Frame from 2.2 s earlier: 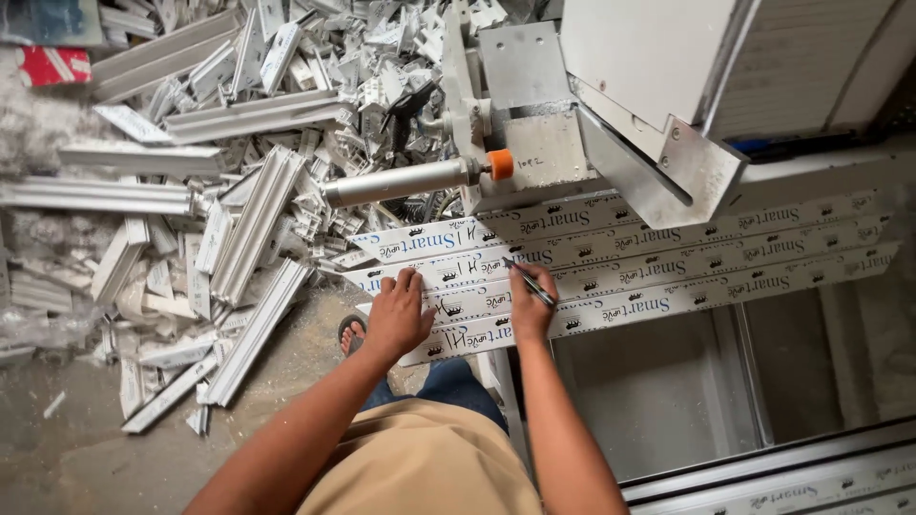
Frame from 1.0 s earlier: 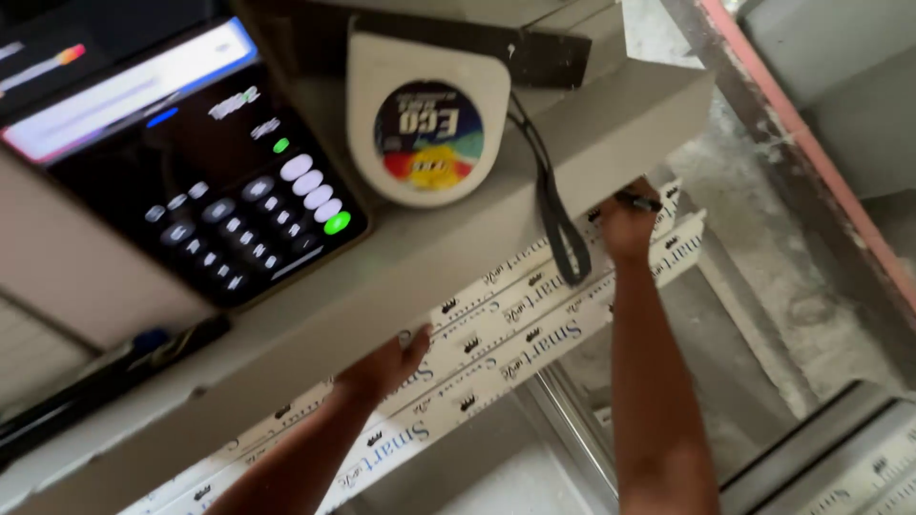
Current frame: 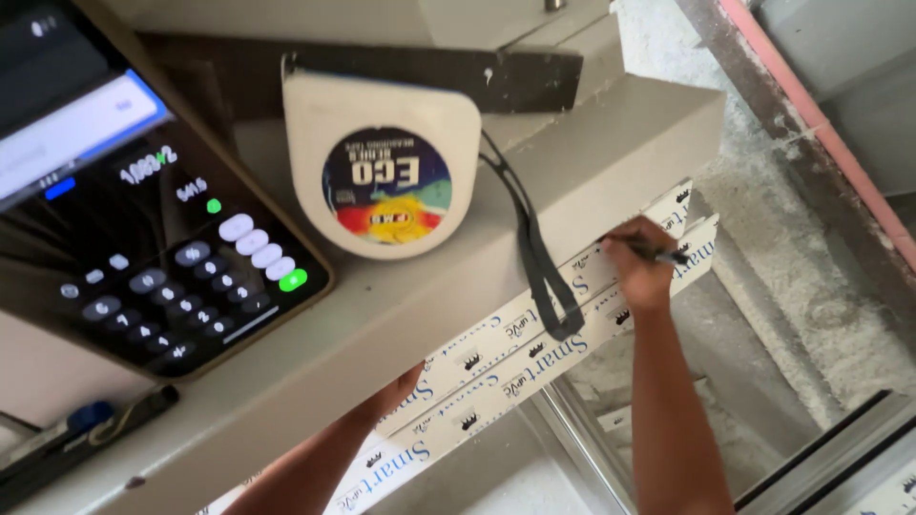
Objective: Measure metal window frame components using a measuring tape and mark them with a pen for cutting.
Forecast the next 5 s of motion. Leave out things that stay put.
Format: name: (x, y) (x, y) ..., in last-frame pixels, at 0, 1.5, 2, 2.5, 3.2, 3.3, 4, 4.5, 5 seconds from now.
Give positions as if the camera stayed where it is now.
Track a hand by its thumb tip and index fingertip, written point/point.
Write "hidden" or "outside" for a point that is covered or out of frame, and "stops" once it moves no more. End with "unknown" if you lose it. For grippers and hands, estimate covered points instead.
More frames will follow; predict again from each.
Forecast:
black marker: (647, 250) (639, 281) (675, 306) (679, 334) (704, 354) (659, 369) (435, 451) (419, 452) (442, 445)
white mitred frame profile: (465, 421) (465, 421) (465, 421) (465, 421) (465, 421) (465, 421) (388, 454) outside outside
left hand: (418, 347)/(411, 330) (413, 340)/(377, 334) (412, 340)/(376, 333) (409, 341)/(370, 310) (405, 336)/(363, 306) (401, 333)/(360, 305) outside outside outside
right hand: (608, 236)/(612, 235) (611, 274)/(616, 269) (641, 294)/(646, 288) (647, 317)/(652, 313) (665, 330)/(671, 329) (650, 351)/(653, 351) (410, 434)/(441, 434) (405, 442)/(428, 442) (414, 428)/(448, 428)

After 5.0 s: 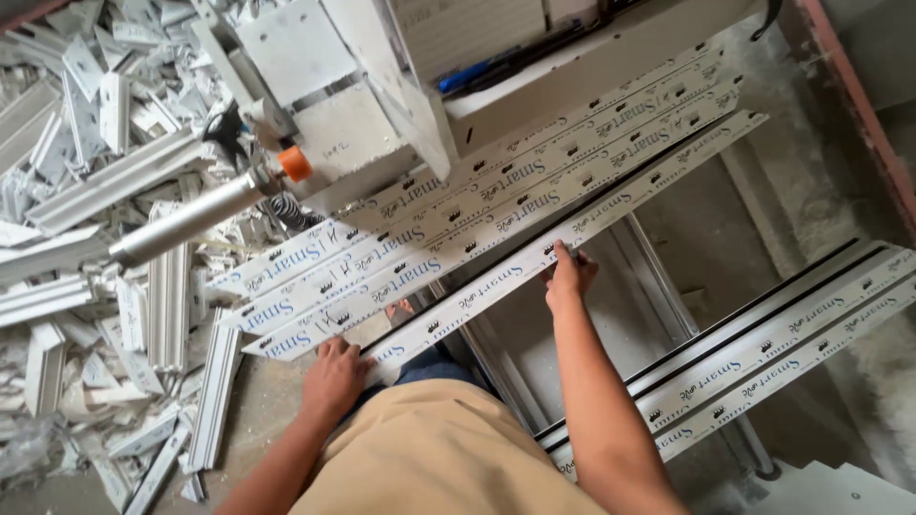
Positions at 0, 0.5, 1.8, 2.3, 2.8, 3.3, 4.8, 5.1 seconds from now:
black marker: (577, 259) hidden (598, 269) (575, 253) (549, 234) (547, 232) (630, 241) (635, 254)
white mitred frame profile: (537, 257) (555, 265) (577, 259) (583, 260) (599, 256) (599, 256) (569, 279) (565, 281)
white mitred frame profile: (498, 225) (513, 224) (526, 238) (522, 247) (510, 251) (513, 264) (546, 262) (546, 262)
white mitred frame profile: (479, 202) (479, 202) (479, 202) (479, 202) (479, 202) (492, 207) (504, 195) (505, 187)
left hand: (371, 365)/(357, 357) (416, 302)/(412, 270) (437, 320)/(400, 301) (453, 361)/(423, 277) (448, 352)/(417, 279) (412, 278)/(402, 247) (266, 308)/(240, 321) (277, 312)/(246, 330)
right hand: (560, 243)/(577, 251) (571, 251)/(579, 259) (591, 252)/(595, 262) (588, 247)/(592, 252) (553, 219)/(576, 205) (533, 232)/(544, 219) (614, 227)/(650, 225) (625, 236)/(638, 254)

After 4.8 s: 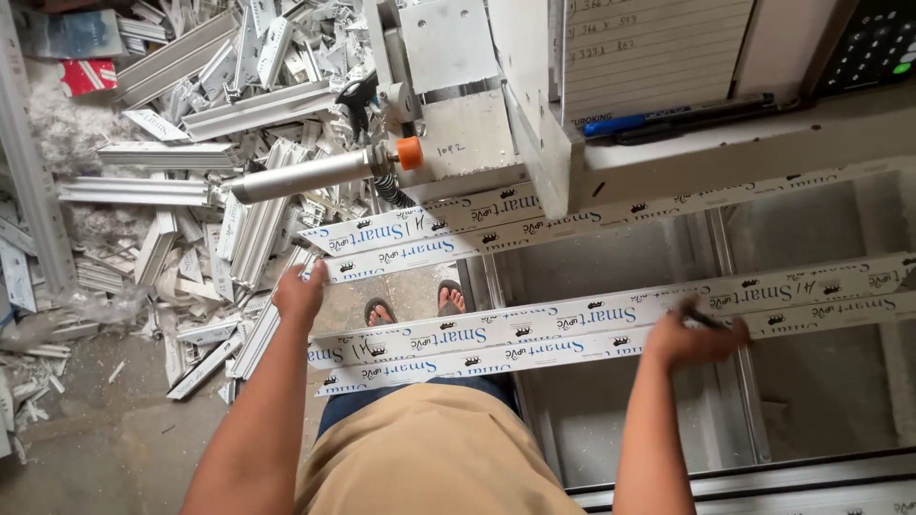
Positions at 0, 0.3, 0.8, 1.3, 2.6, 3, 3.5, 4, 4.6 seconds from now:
black marker: (704, 318) (704, 330) (692, 346) hidden (655, 316) (451, 395) (374, 422) (432, 489) (488, 470)
white mitred frame profile: (623, 342) (617, 337) (626, 334) (633, 239) (642, 303) stops
white mitred frame profile: (608, 310) (608, 310) (594, 302) (607, 214) (558, 236) stops
white frame profile with black seal: (787, 496) (787, 496) (787, 496) (787, 496) (787, 496) (787, 496) (787, 496) (787, 496) (604, 472)
left hand: (319, 263)/(293, 266) (327, 270)/(296, 277) (379, 381)/(375, 306) (382, 304)/(364, 238) (441, 265)/(465, 225) (298, 324)/(457, 291) (314, 366)/(424, 350) (417, 504)/(425, 479) (469, 494)/(465, 462)
right hand: (691, 296)/(734, 308) (699, 308)/(707, 331) (708, 325)/(683, 298) (754, 229)/(736, 211) (661, 305)/(630, 281) (447, 379)/(426, 359) (345, 406)/(367, 408) (421, 514)/(459, 496) outside

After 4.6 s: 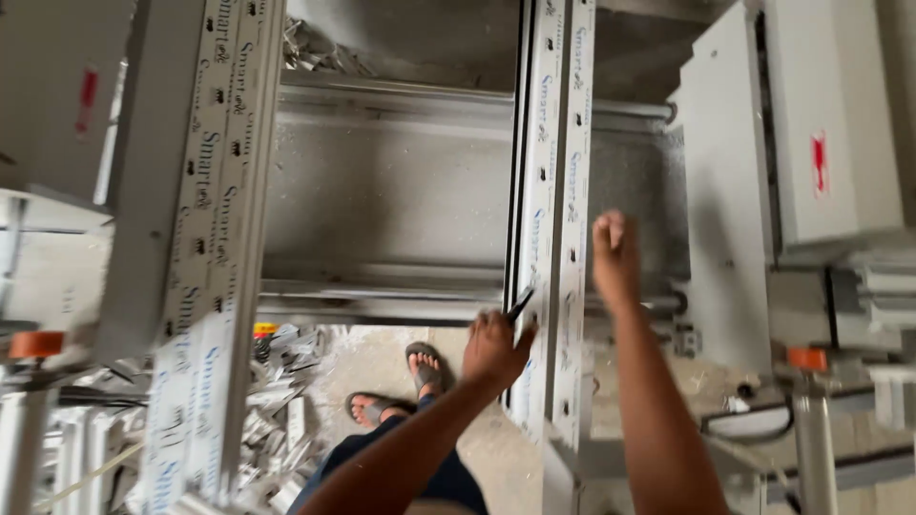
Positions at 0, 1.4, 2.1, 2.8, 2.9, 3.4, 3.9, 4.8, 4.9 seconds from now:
black marker: (518, 308) hidden (364, 390) (399, 287) (399, 285) (402, 286) (399, 284) stops
white frame profile with black seal: (538, 200) (397, 215) (377, 179) stops
white frame profile with black seal: (574, 200) (435, 221) (407, 164) (416, 153) (420, 159) stops
left hand: (534, 331)/(508, 328) (415, 408)/(363, 408) (412, 403)/(363, 412) (426, 296)/(373, 302) (429, 296)/(376, 302) (423, 296)/(380, 303) stops
right hand: (599, 221)/(600, 222) (418, 254)/(448, 230) (401, 173)/(418, 151) outside outside outside outside outside outside

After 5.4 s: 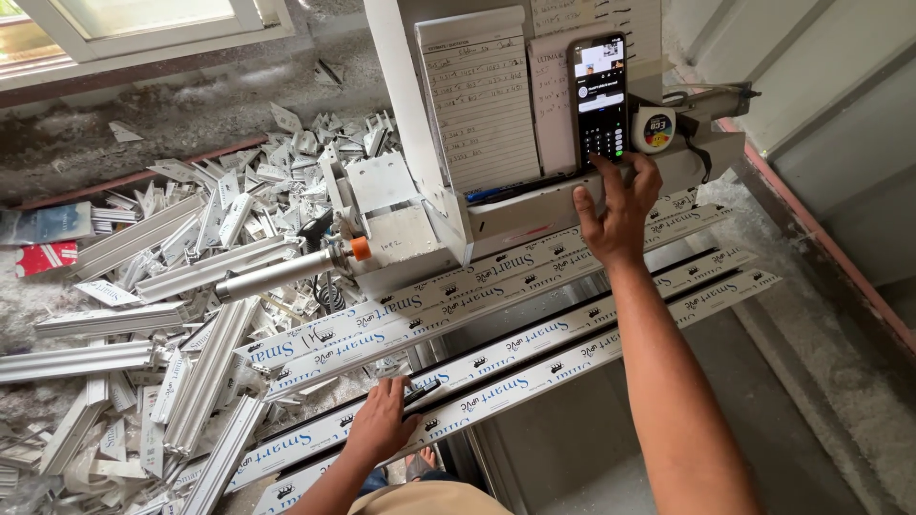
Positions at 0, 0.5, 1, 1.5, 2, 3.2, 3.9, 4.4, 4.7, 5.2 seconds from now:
blue-capped pen: (510, 189) (510, 189) (510, 189) (510, 189) (510, 189) (510, 189) (510, 189) (503, 192) (503, 193) (575, 153)
right hand: (577, 190)/(593, 159) (578, 190)/(612, 154) (580, 183)/(619, 151) (582, 182)/(620, 152) (576, 183)/(604, 148) (588, 185)/(605, 155) (578, 183)/(594, 158) (523, 183)/(522, 175) (522, 189)/(523, 177) (618, 104)/(615, 94)

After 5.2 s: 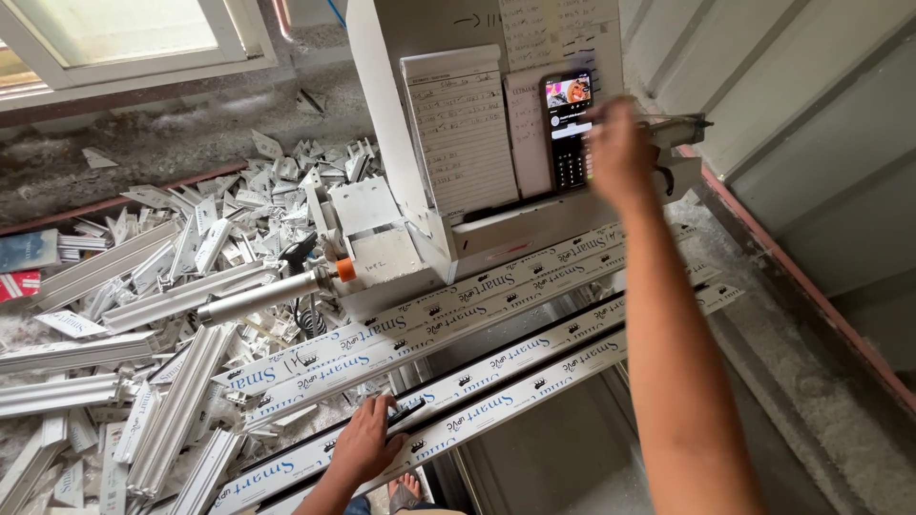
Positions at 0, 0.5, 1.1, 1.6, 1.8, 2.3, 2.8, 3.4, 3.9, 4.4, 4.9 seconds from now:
black marker: (406, 413) (501, 211) (493, 207) stops
blue-capped pen: (558, 173) (625, 135) (611, 296) (502, 408) (495, 413) (567, 299) (657, 157) (616, 111) (633, 346) (546, 387) (581, 361)
white and blue measuring tape: (629, 152) (631, 153) (552, 308) (458, 442) (447, 447) (391, 459) (269, 496) outside (311, 494) (403, 442) (414, 432)
left hand: (404, 437)/(391, 403) (470, 236)/(494, 217) (528, 360)/(508, 297) (487, 457)/(469, 422) (471, 458)/(451, 424) (412, 462)/(393, 447) (280, 491)/(271, 497) outside (331, 483)/(321, 495) (425, 437)/(407, 456) (437, 430)/(419, 443)
right hand: (596, 128)/(593, 118) (612, 175)/(629, 131) (589, 330)/(579, 342) (476, 442)/(482, 429) (470, 455)/(474, 448) (495, 413)/(500, 405) (633, 164)/(647, 151) (599, 123)/(631, 79) (606, 351)/(609, 345) (525, 389)/(518, 396) (556, 365)/(554, 373)

